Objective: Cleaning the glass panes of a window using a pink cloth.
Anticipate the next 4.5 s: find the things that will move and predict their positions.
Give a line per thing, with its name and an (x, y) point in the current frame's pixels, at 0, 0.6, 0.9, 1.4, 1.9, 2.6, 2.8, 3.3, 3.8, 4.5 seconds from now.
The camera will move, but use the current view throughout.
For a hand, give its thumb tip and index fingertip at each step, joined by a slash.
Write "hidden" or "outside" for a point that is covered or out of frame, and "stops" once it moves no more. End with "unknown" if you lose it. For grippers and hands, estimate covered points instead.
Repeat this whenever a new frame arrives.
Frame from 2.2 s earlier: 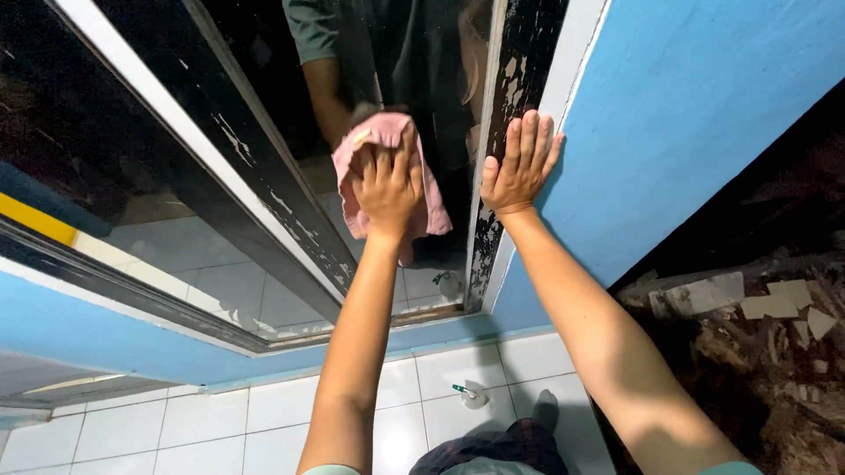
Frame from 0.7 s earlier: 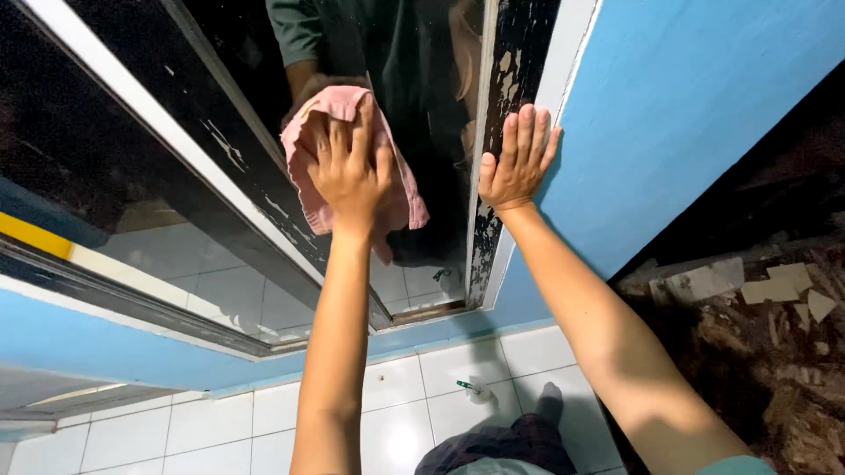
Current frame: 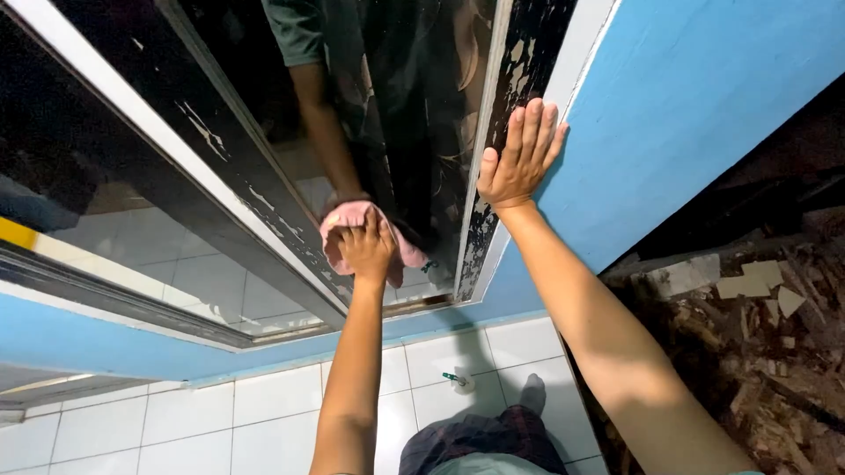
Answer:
pink cloth: (363, 237) (370, 265) (354, 194) (339, 165) (361, 242) (338, 145) (340, 119) (365, 187) (381, 248) (394, 110)
left hand: (384, 220)/(369, 206) (400, 270)/(377, 250) (385, 174)/(368, 134) (365, 124)/(344, 88) (381, 219)/(369, 199) (376, 105)/(352, 55) (376, 67)/(352, 10) (393, 161)/(381, 128) (404, 231)/(396, 209) (450, 94)/(437, 40)

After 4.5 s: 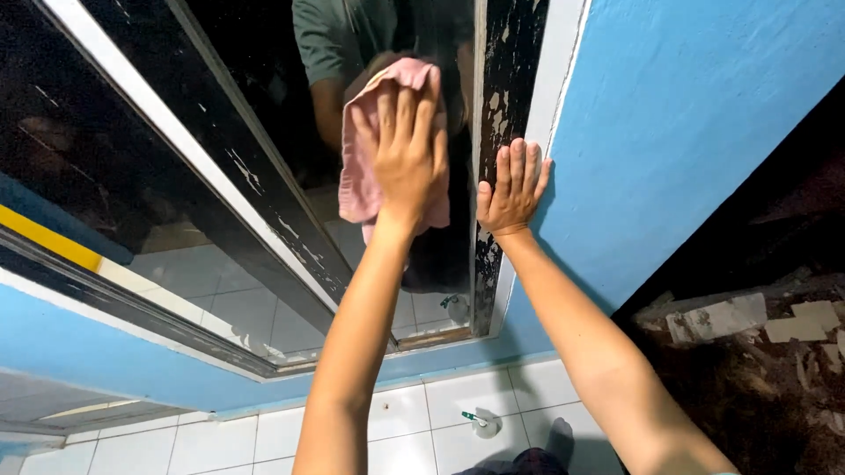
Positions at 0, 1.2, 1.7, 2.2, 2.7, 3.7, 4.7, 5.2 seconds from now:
pink cloth: (393, 145) (413, 226) (359, 189) (364, 226) (365, 233) (358, 230) (357, 219) (326, 73)
left hand: (440, 131)/(426, 90) (432, 220)/(432, 192) (376, 163)/(365, 127) (374, 208)/(369, 180) (377, 209)/(372, 184) (373, 202)/(356, 170) (369, 181)/(346, 151) outside
right hand: (486, 179)/(505, 146) (488, 182)/(505, 150) (488, 183)/(506, 150) (487, 186)/(505, 152) (491, 183)/(504, 153) (502, 64)/outside (497, 78)/(511, 15) (499, 77)/(515, 15)

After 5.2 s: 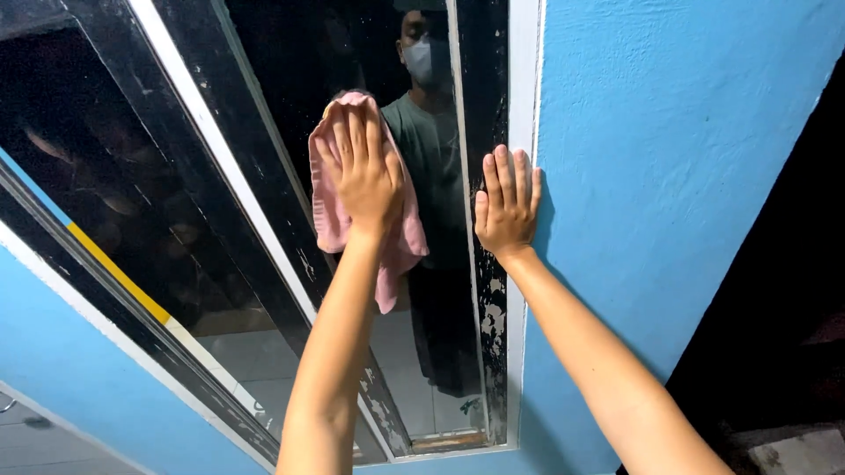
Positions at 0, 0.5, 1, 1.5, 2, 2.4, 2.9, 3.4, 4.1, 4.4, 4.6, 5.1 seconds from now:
pink cloth: (364, 187) (408, 270) (410, 170) (432, 270) (414, 216) (354, 212) (336, 214) (340, 231) (300, 140) (324, 117) (372, 109) (409, 131)
left hand: (389, 147)/(368, 106) (432, 245)/(420, 219) (442, 134)/(432, 90) (457, 245)/(450, 221) (432, 180)/(423, 146) (370, 173)/(352, 136) (349, 173)/(321, 140) (352, 183)/(323, 151) (310, 62)/(249, 8) (341, 34)/outside (407, 36)/outside (448, 70)/(444, 15)
right hand: (483, 193)/(488, 156) (482, 195)/(489, 160) (482, 197)/(486, 162) (480, 201)/(486, 168) (476, 201)/(481, 167) (477, 202)/(481, 167) (477, 195)/(481, 161) (458, 100)/(473, 47) (467, 94)/(476, 38) (464, 93)/(475, 39) (465, 94)/(473, 43) (469, 98)/(479, 47)

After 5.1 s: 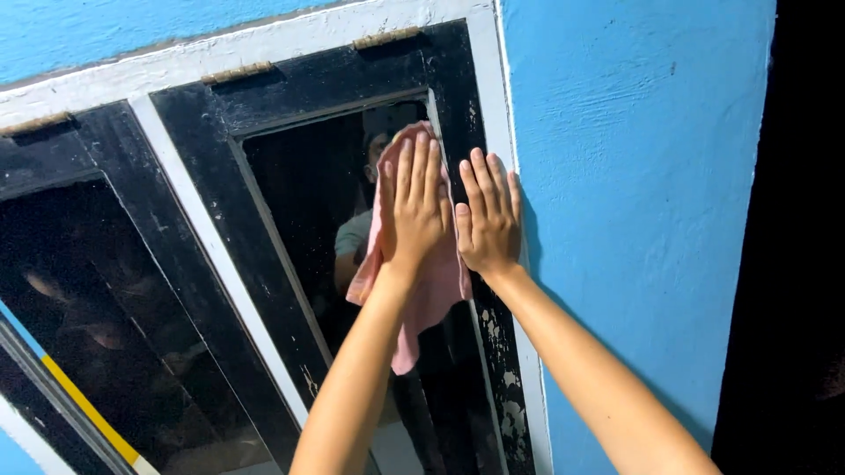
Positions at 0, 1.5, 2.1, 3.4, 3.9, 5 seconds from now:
pink cloth: (412, 237) (331, 279) (373, 389) (404, 403) (375, 283) (406, 286)
left hand: (440, 183)/(431, 142) (339, 222)/(298, 191) (381, 340)/(351, 319) (423, 362)/(402, 338) (394, 232)/(367, 200) (429, 240)/(411, 203)
right hand: (462, 203)/(464, 162) (468, 223)/(471, 184) (475, 272)/(482, 235) (475, 277)/(482, 239) (476, 278)/(483, 242) (482, 282)/(488, 246)

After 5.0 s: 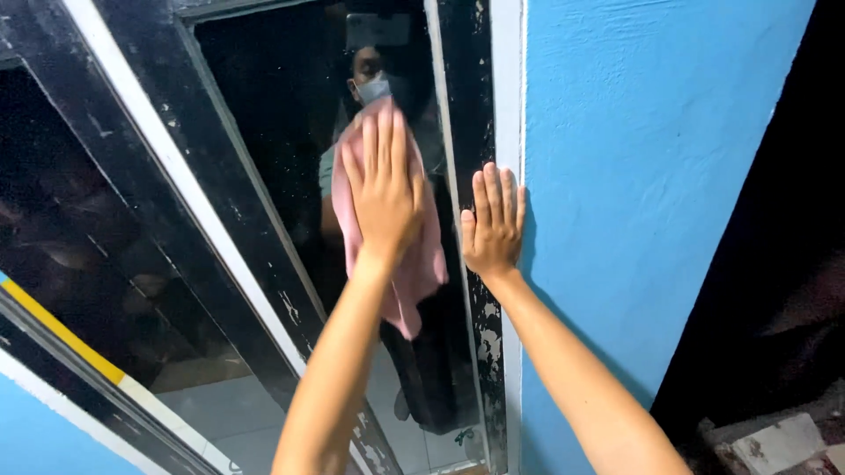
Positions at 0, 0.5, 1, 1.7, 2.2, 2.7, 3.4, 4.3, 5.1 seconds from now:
pink cloth: (387, 214) (420, 247) (427, 314) (382, 226) (402, 330) (356, 255) (357, 318) (354, 346) (371, 346)
left hand: (415, 162)/(395, 116) (446, 204)/(441, 168) (454, 285)/(451, 256) (412, 177)/(396, 137) (422, 295)/(410, 269) (377, 202)/(355, 168) (368, 278)/(343, 256) (376, 315)/(360, 288) (377, 318)/(370, 294)
right hand: (469, 211)/(479, 172) (473, 213)/(478, 180) (465, 251)/(474, 220) (470, 255)/(478, 222) (474, 277)/(482, 246) stops

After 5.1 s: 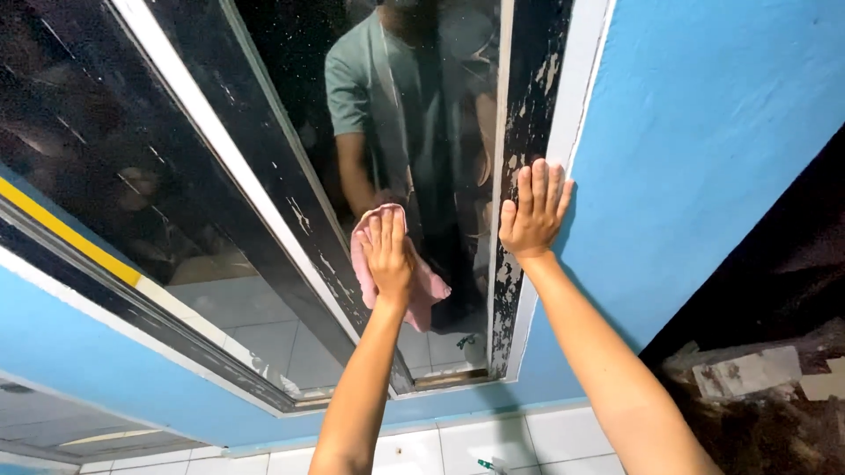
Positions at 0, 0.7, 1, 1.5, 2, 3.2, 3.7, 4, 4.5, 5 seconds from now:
pink cloth: (393, 264) (406, 329) (415, 326) (444, 350) (442, 374) (401, 404) (415, 418) (408, 379) (372, 292) (371, 185)
left hand: (400, 237)/(396, 211) (382, 290)/(386, 280) (392, 298)/(404, 289) (416, 308)/(432, 299) (415, 348)/(432, 339) (383, 421)/(374, 425) (375, 406)/(379, 413) (375, 357)/(389, 347) (407, 265)/(398, 273) (407, 168)/(343, 151)
right hand: (510, 200)/(526, 166) (512, 196)/(529, 163) (511, 197)/(529, 161) (508, 229)/(504, 211) (462, 333)/(458, 338) (404, 388)/(387, 370) (445, 409)/(436, 400) (478, 404)/(464, 367) (522, 261)/(525, 229) (503, 195)/(515, 155)

